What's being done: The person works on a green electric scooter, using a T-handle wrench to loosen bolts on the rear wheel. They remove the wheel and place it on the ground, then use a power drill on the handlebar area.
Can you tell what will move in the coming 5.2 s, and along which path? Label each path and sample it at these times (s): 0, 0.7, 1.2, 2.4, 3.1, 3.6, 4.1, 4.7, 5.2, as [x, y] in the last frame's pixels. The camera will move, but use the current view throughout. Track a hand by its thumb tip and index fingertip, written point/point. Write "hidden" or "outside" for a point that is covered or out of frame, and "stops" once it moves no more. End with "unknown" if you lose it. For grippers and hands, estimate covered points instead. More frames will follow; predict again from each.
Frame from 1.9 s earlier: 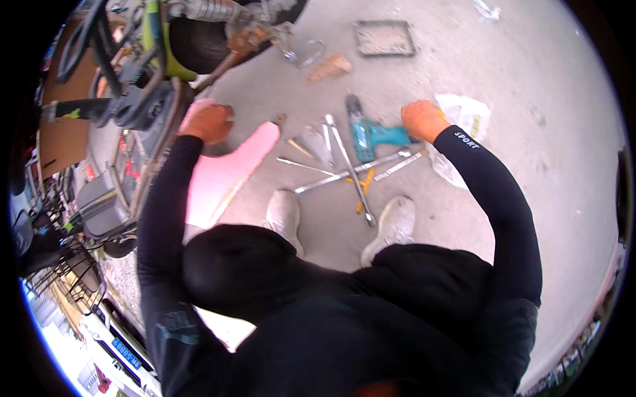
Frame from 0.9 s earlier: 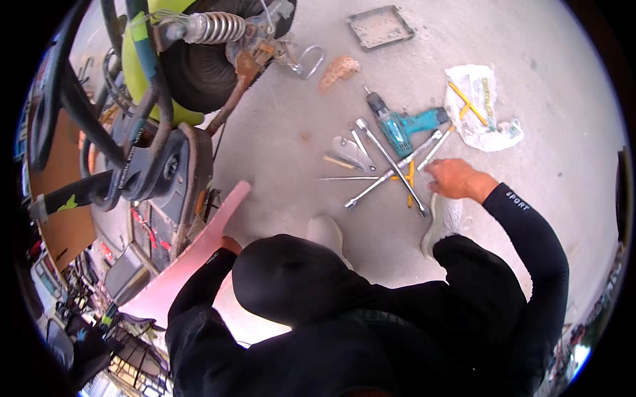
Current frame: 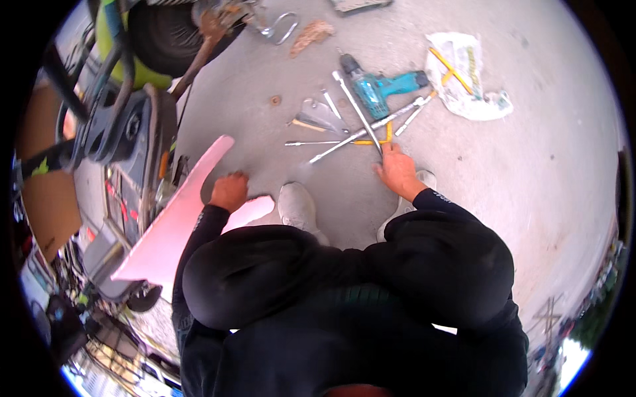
chrome cross socket wrench: [368, 128] [392, 135] [416, 104] [409, 110] stops
yellow T-handle wrench: [358, 142] [366, 152] [329, 197] [320, 70] [311, 75] [316, 60] [322, 56] [330, 58] [319, 64]
left hand: [244, 188]/[245, 183] [292, 179]/[298, 167] [319, 188]/[310, 179] [252, 32]/[260, 36] [384, 48]/[373, 68] [308, 50]/[323, 71] [305, 42]/[324, 51] [315, 44]/[331, 55] [306, 45]/[326, 54]
right hand: [381, 163]/[388, 153] [407, 160]/[413, 158] [429, 137]/[434, 131] [332, 77]/[320, 80] [321, 81]/[319, 72] [349, 78]/[325, 55] [348, 96]/[348, 78] [366, 83]/[369, 60] [361, 97]/[351, 61]

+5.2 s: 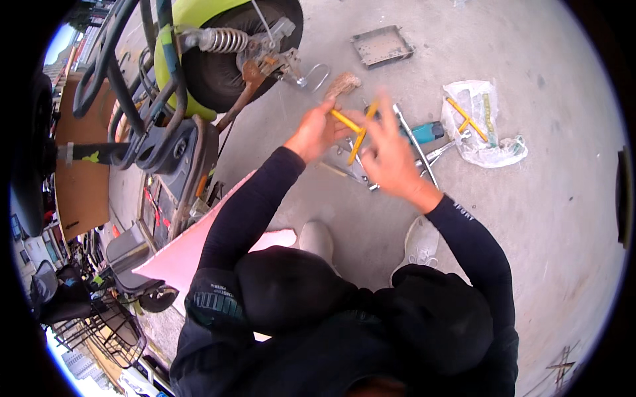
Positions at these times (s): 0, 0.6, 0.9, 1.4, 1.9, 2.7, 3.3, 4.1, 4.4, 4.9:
yellow T-handle wrench: [341, 118] [340, 109] [339, 105] [319, 105] [321, 106] [319, 124] [331, 100] [328, 100] [340, 114] [384, 174]
left hand: [331, 100]/[349, 108] [326, 89]/[341, 98] [325, 84]/[346, 91] [324, 86]/[344, 87] [325, 81]/[343, 84] [317, 85]/[340, 86] [291, 77]/[293, 71] [297, 79]/[299, 73] [288, 81]/[292, 72] [268, 93]/[265, 83]
right hand: [374, 149]/[366, 117] [358, 161]/[361, 128] [365, 166]/[363, 142] [359, 158]/[358, 133] [370, 154]/[366, 132] [356, 129]/[358, 128] [364, 113]/[372, 107] [353, 98]/[361, 93] [370, 116]/[375, 113] [405, 173]/[407, 172]

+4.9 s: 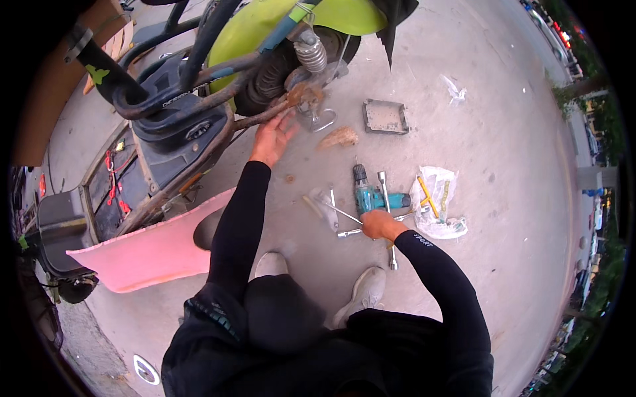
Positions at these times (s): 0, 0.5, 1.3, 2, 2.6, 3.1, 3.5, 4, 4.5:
yellow T-handle wrench: [365, 224] [350, 237] [346, 248] [348, 248] [314, 225] stops
left hand: [282, 114]/[280, 102] [264, 122]/[264, 107] [303, 104]/[299, 98] [301, 108]/[298, 103] [296, 111]/[291, 109] [287, 110]/[290, 106] [296, 108]/[298, 108] [291, 119]/[290, 115] [290, 119]/[296, 117]
right hand: [368, 226]/[368, 225] [354, 242]/[355, 242] [348, 249]/[347, 246] [348, 251]/[348, 248] [328, 229]/[331, 223] [300, 108]/[296, 108] [303, 109]/[299, 111] [298, 124]/[295, 122] [297, 124]/[292, 122]

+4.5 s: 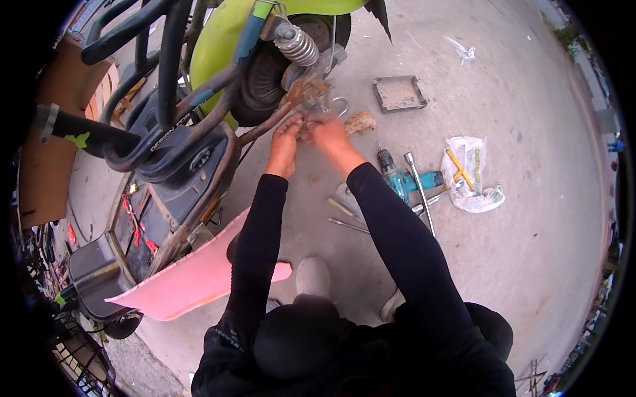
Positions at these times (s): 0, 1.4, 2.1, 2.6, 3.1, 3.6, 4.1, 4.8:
left hand: [299, 120]/[305, 115] [337, 160]/[326, 149] [284, 169]/[278, 164] [282, 221]/[280, 219] [259, 142]/[254, 123] unknown
right hand: [308, 123]/[302, 121] [337, 227]/[336, 219] [285, 139]/[284, 133] [303, 216]/[294, 228] [408, 83]/[407, 85] [414, 133]/[414, 131] [367, 108]/[364, 114] [482, 185]/[472, 196]

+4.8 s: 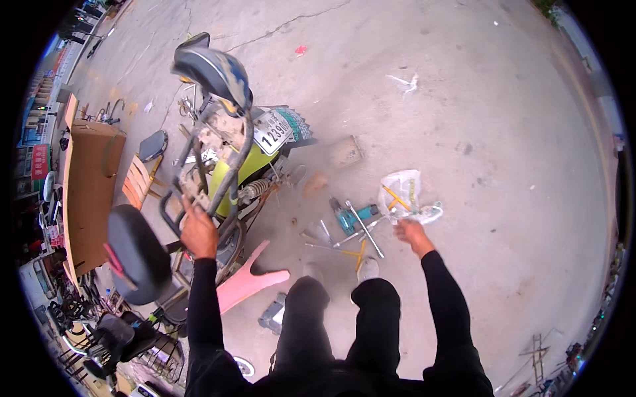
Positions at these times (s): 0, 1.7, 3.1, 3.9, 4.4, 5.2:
scooter rear wheel with black tire: [266, 177] hidden hidden [266, 154] [263, 148] [268, 149]
green electric scooter: [204, 248] [204, 248] [204, 248] [204, 248] [204, 248] [219, 238]
left hand: [199, 209]/[182, 196] [388, 189]/[377, 197] [332, 151]/[331, 157] [319, 169]/[312, 171] [313, 167]/[306, 170] [315, 169]/[305, 169]
right hand: [399, 219]/[395, 225] [546, 210]/[543, 210] [285, 82]/[288, 86] [282, 160]/[294, 166] [265, 150]/[274, 155] [281, 153]/[292, 161]

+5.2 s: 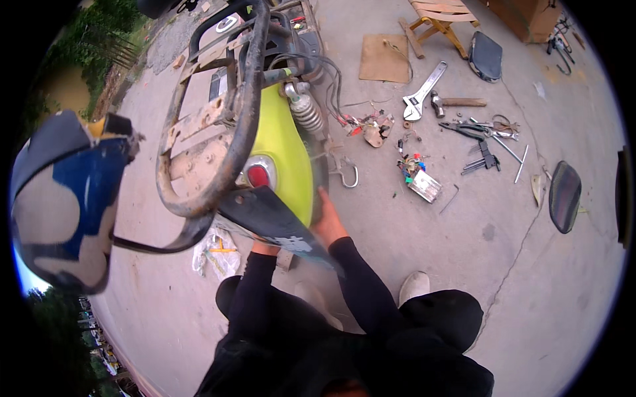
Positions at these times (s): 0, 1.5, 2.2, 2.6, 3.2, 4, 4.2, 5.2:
scooter rear wheel with black tire: [318, 179] [321, 222] [314, 224] [329, 233] [339, 268] [350, 310] [352, 322] [424, 277]
green electric scooter: [258, 60] [265, 77] [246, 108] [252, 116] stops
left hand: [255, 211]/[272, 200] [262, 227]/[268, 219] [222, 253]/[234, 251] [388, 274]/[372, 248] [323, 287]/[315, 278] [376, 345]/[334, 337] [383, 343]/[339, 336] [454, 307]/[424, 291]
right hand: [322, 188]/[309, 193] [336, 246]/[339, 228] [342, 194]/[349, 203] [340, 219]/[347, 224] [352, 215]/[360, 219] [423, 327]/[424, 323] [431, 225]/[447, 246] [454, 295]/[447, 267]

